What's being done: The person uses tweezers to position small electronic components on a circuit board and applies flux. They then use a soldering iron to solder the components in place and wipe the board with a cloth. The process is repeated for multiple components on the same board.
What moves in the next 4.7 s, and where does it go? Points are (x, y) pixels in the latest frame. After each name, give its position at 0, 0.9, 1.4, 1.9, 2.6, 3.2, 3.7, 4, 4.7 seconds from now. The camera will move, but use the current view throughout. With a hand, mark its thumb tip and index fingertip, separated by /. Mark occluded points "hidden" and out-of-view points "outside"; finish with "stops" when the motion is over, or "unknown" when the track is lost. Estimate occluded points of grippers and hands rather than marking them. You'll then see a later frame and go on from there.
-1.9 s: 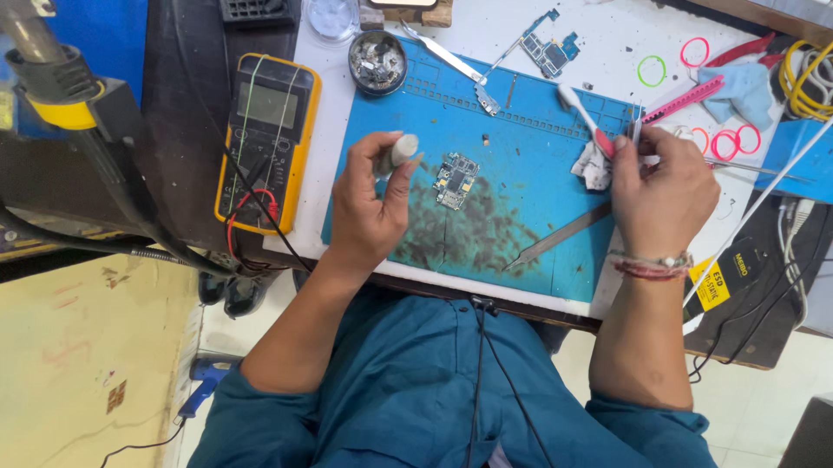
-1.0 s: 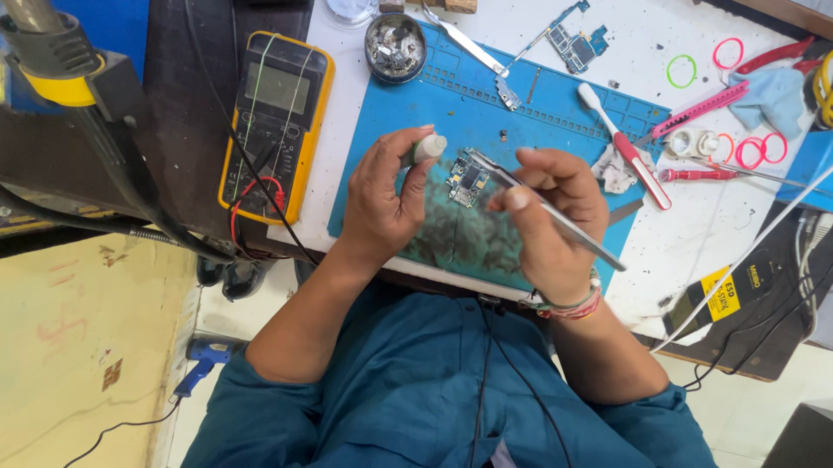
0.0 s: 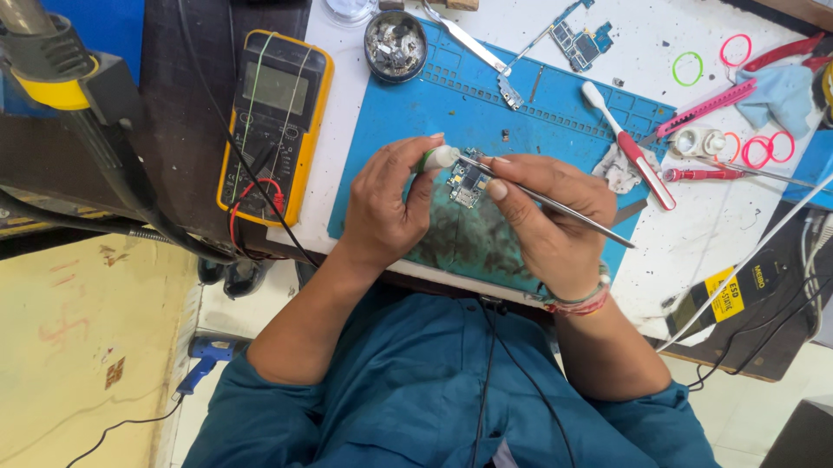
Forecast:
white flux syringe with green label: (433, 160) (394, 115) (379, 112) stops
straight metal tweezers: (547, 203) (582, 222) (540, 245) (531, 247) (524, 250) (523, 250) (526, 250) (525, 251) (579, 194)
left hand: (436, 167)/(435, 138) (392, 134)/(389, 89) (464, 215)/(463, 178) stops
right hand: (499, 188)/(502, 166) (558, 205)/(555, 182) (512, 230)/(518, 221) (501, 232)/(506, 224) (503, 238)/(500, 225) (500, 236)/(499, 226) (502, 237)/(500, 225) (502, 238)/(501, 225) (551, 206)/(585, 166)

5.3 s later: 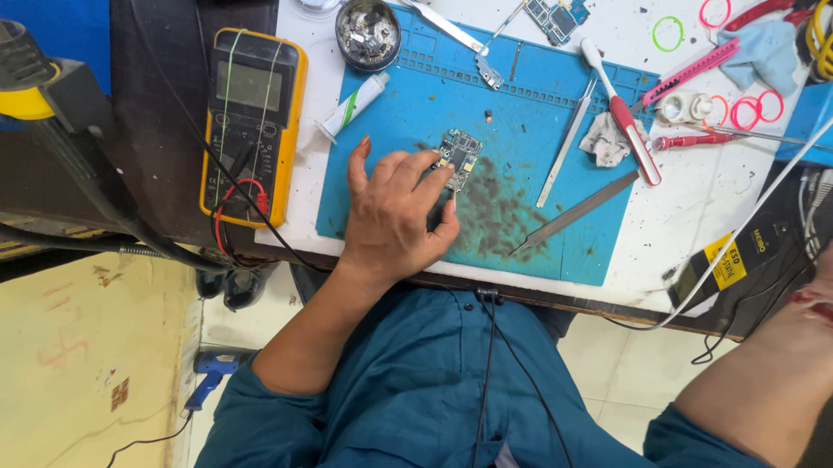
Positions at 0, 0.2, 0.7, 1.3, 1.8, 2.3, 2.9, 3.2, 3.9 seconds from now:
green-handled soldering iron: hidden hidden hidden (732, 186) (567, 223) (570, 231) (548, 224) (545, 226) (540, 226)
right hand: (808, 188)/outside (801, 182)/(825, 180) (807, 176)/(825, 179) (725, 184)/(733, 187) (534, 199)/(539, 190) (540, 197)/(555, 202) (523, 205)/(531, 201) (516, 208)/(528, 203) (514, 209)/(525, 206)

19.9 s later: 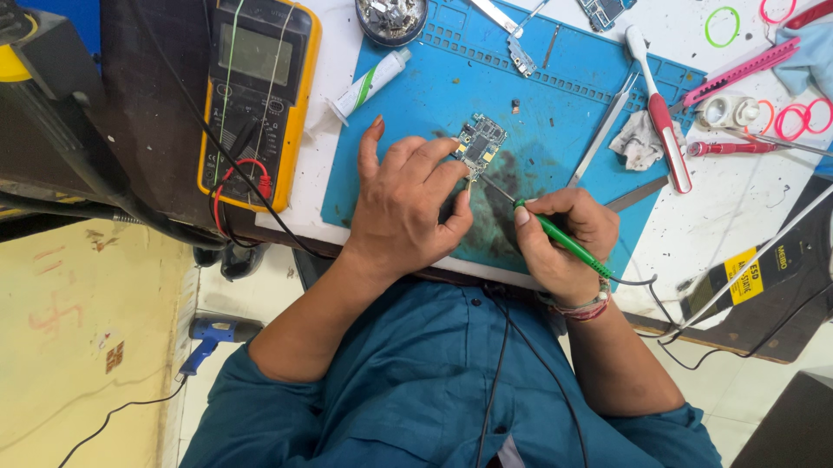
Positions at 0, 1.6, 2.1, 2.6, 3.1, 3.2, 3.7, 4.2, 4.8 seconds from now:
green-handled soldering iron: (552, 230) (548, 231) (547, 229) (550, 228) (547, 229) (549, 228) (549, 230) (558, 233) (763, 275)
right hand: (525, 207)/(536, 209) (520, 210)/(532, 212) (519, 209)/(530, 210) (520, 206)/(534, 208) (520, 207)/(532, 207) (520, 207)/(531, 208) (522, 208)/(532, 209) (528, 208)/(540, 210) (749, 224)/(745, 231)

